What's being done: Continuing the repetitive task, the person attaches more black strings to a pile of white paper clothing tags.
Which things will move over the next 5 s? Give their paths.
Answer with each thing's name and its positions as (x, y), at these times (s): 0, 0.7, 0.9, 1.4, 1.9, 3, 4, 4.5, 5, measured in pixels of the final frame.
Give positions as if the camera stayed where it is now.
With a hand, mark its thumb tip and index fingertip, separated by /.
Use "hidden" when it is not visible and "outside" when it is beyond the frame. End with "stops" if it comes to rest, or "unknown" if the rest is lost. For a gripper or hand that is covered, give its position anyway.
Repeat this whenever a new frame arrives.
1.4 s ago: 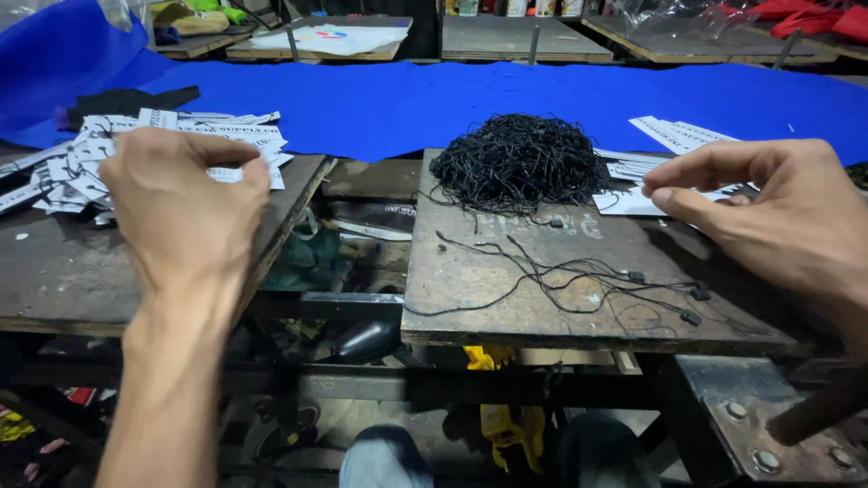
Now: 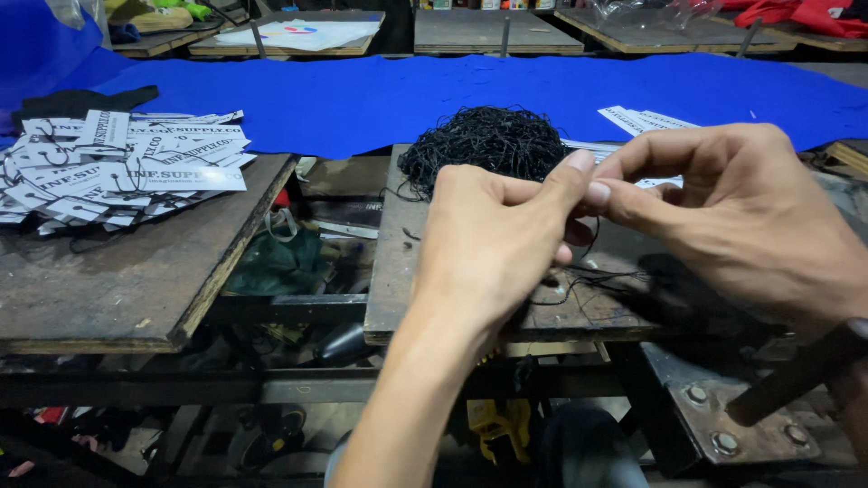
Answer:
black string with plastic fastener: (594, 228) (564, 210) (580, 218) (562, 229) (479, 221) (517, 226) (508, 222) stops
white printed paper clothing tag: (611, 193) (611, 193) (611, 193) (611, 193) (611, 193) (598, 202) (597, 199) (580, 213) (577, 207)
left hand: (588, 152)/(587, 243) (551, 147)/(568, 196) (585, 152)/(595, 240) (595, 197)/(583, 236) (477, 197)/(481, 195) (524, 199)/(526, 205) (520, 181)/(525, 181) (520, 182)/(524, 181) (519, 189)/(529, 189)
right hand: (589, 190)/(590, 207) (590, 177)/(596, 193) (583, 174)/(590, 190) (607, 164)/(616, 181) (635, 199)/(637, 202) (605, 209)/(602, 197) (589, 185)/(594, 198) (585, 223)/(592, 163) (592, 204)/(586, 175)

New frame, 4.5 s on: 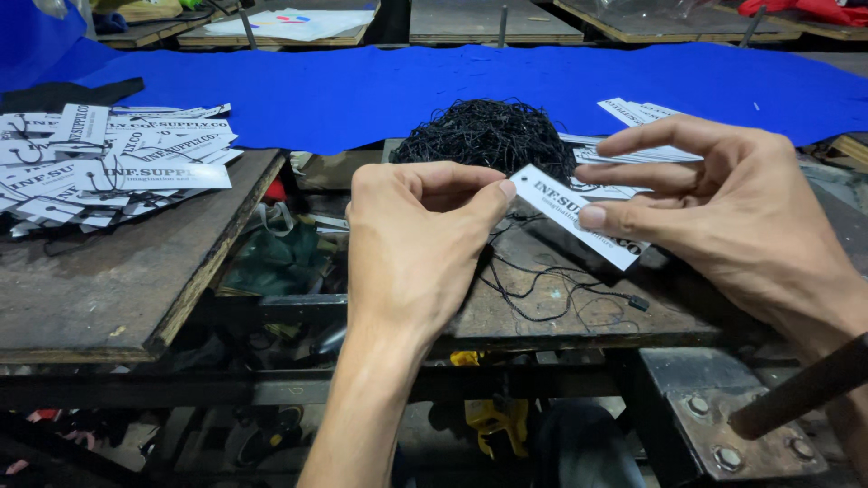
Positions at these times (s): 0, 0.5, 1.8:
white printed paper clothing tag: (576, 217) (572, 210) (553, 204)
left hand: (513, 183)/(518, 181) (512, 190)/(523, 190) (486, 180)/(510, 203)
right hand: (583, 225)/(591, 162) (590, 205)/(584, 174) (569, 247)/(568, 189)

